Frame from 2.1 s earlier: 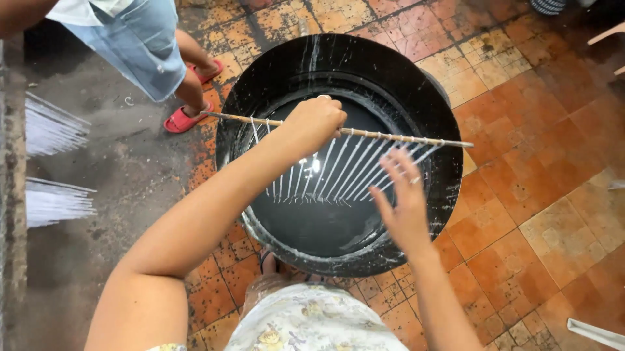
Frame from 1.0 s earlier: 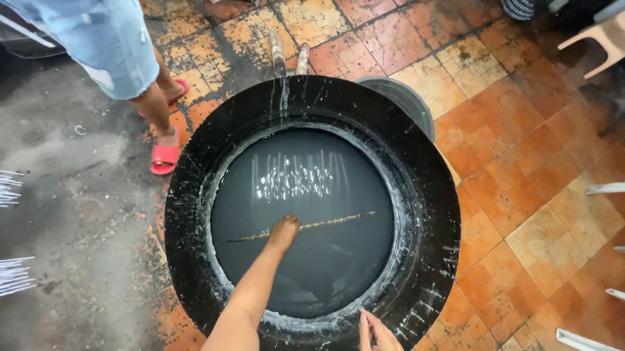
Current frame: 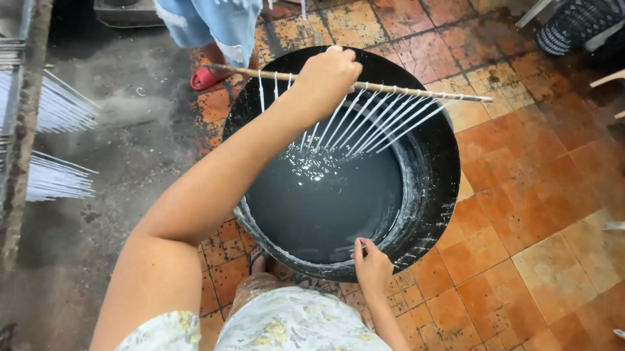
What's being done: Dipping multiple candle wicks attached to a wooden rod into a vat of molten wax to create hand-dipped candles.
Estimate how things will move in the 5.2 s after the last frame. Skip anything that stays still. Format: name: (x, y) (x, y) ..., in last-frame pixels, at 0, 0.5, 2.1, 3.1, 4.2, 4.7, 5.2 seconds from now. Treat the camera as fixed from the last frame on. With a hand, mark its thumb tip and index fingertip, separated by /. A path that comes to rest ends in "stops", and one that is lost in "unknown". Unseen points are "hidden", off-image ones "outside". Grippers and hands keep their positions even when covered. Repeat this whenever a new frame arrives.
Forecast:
light wooden rod with white wicks: (353, 85) (370, 80) outside outside outside outside outside
left hand: (347, 83)/(344, 84) (365, 87)/(367, 81) outside outside outside outside outside
right hand: (358, 242)/(357, 241) (353, 246)/(355, 246) (110, 342)/(114, 337) outside outside outside outside

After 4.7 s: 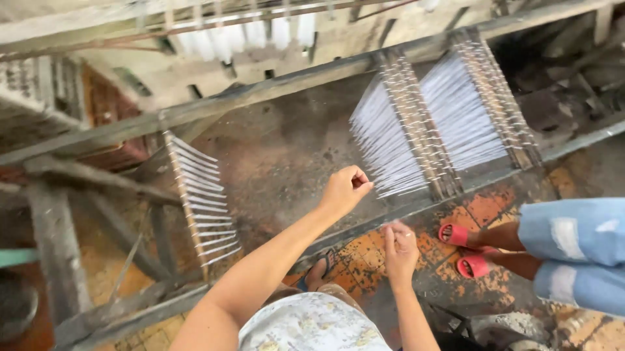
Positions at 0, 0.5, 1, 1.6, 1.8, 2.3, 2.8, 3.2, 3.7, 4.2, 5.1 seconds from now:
dark wooden rod with white wicks: hidden (395, 128) (404, 121) (443, 130) (459, 196) outside outside outside outside outside outside
left hand: (369, 187)/(364, 186) (415, 157)/(405, 156) (411, 150)/(407, 151) (430, 142)/(424, 140) (445, 206)/(443, 196) outside outside outside outside outside outside
right hand: (388, 229)/(388, 246) (417, 198)/(435, 179) (434, 200)/(449, 184) (426, 280)/(442, 261) (449, 329)/(477, 319) outside outside outside outside outside outside

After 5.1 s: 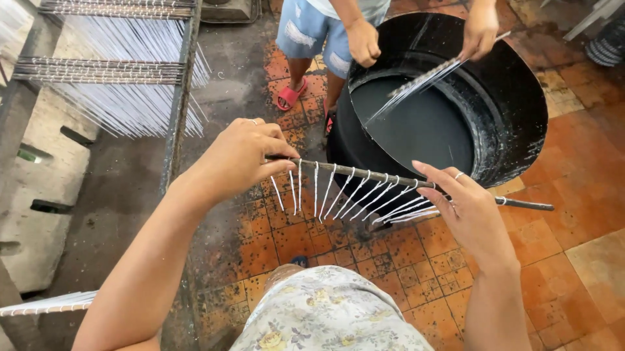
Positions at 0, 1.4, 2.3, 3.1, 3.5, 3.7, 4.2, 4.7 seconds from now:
dark wooden rod with white wicks: (356, 173) (428, 167) (583, 40) (460, 85) (406, 148) (403, 152) (402, 153) (409, 150)
left hand: (294, 167)/(295, 157) (427, 172)/(416, 167) (585, 28)/(593, 33) (455, 87)/(454, 84) (404, 149)/(402, 147) (400, 153)/(398, 151) (400, 155)/(398, 153) (406, 152)/(403, 151)
right hand: (424, 194)/(415, 165) (476, 184)/(466, 159) (536, 152)/(540, 153) (491, 149)/(499, 150) (493, 146)/(497, 148) (492, 148)/(497, 149) stops

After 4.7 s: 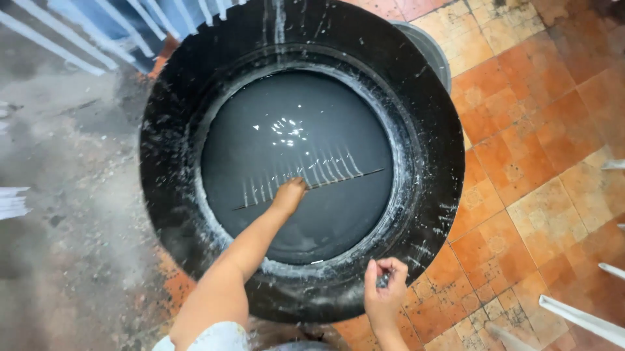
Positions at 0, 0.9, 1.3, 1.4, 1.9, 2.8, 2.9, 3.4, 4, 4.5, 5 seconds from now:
dark wooden rod with white wicks: (309, 188) (346, 276) outside (351, 323) outside (386, 346) (378, 336) (384, 320) (322, 158) (307, 179) (307, 186)
left hand: (306, 193)/(301, 191) (354, 278)/(343, 262) outside outside outside (356, 331)/(341, 331) (361, 341)/(341, 338) (369, 324)/(339, 332) (306, 163)/(310, 167) (292, 185)/(298, 180) (298, 190)/(298, 190)
right hand: (373, 266)/(381, 266) (417, 300)/(414, 286) (448, 350)/(421, 340) (455, 347)/(429, 329) (487, 349)/(453, 332) outside outside outside (353, 280)/(354, 261) (357, 266)/(358, 255) (360, 268)/(359, 259)

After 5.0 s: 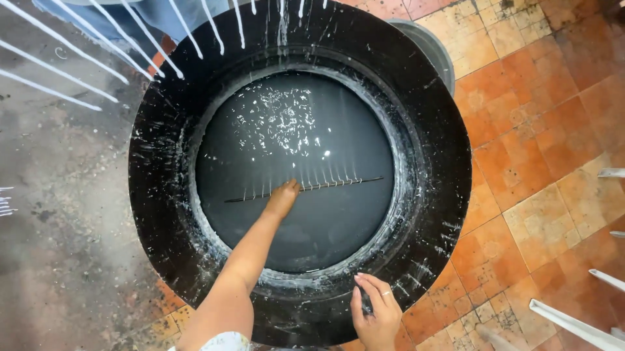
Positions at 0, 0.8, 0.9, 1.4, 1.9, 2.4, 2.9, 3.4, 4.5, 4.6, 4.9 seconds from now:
dark wooden rod with white wicks: (304, 189) (321, 152) (334, 155) outside (315, 193) (303, 170) (303, 193) (303, 187) outside outside outside
left hand: (294, 193)/(295, 193) (308, 148)/(305, 154) (315, 154)/(311, 158) outside (302, 192)/(292, 205) (293, 174)/(290, 173) (288, 196)/(292, 193) (287, 190)/(295, 189) outside outside outside
right hand: (357, 288)/(356, 278) (390, 293)/(387, 289) (452, 298)/(447, 299) outside outside (343, 303)/(342, 283) (351, 291)/(348, 283) (351, 300)/(348, 292) outside outside outside

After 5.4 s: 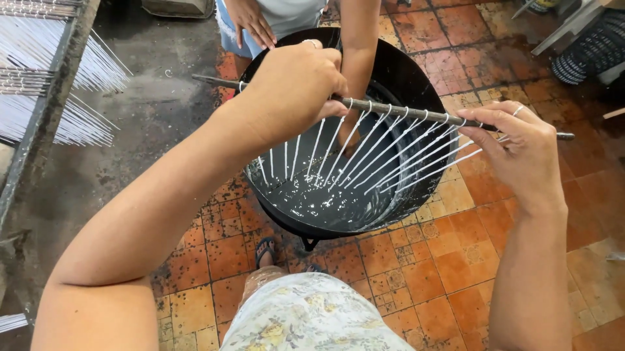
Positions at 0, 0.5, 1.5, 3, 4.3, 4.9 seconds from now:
dark wooden rod with white wicks: (376, 107) (381, 115) (339, 124) (354, 78) (342, 77) (328, 127)
left hand: (346, 116)/(340, 101) (372, 130)/(372, 108) (326, 127)/(330, 126) (347, 84)/(342, 80) (338, 81)/(334, 77) (311, 130)/(315, 128)
right hand: (461, 131)/(464, 111) (464, 135)/(464, 116) (359, 191)/(360, 204) (433, 120)/(434, 107) (398, 168)/(399, 155) (358, 190)/(361, 183)

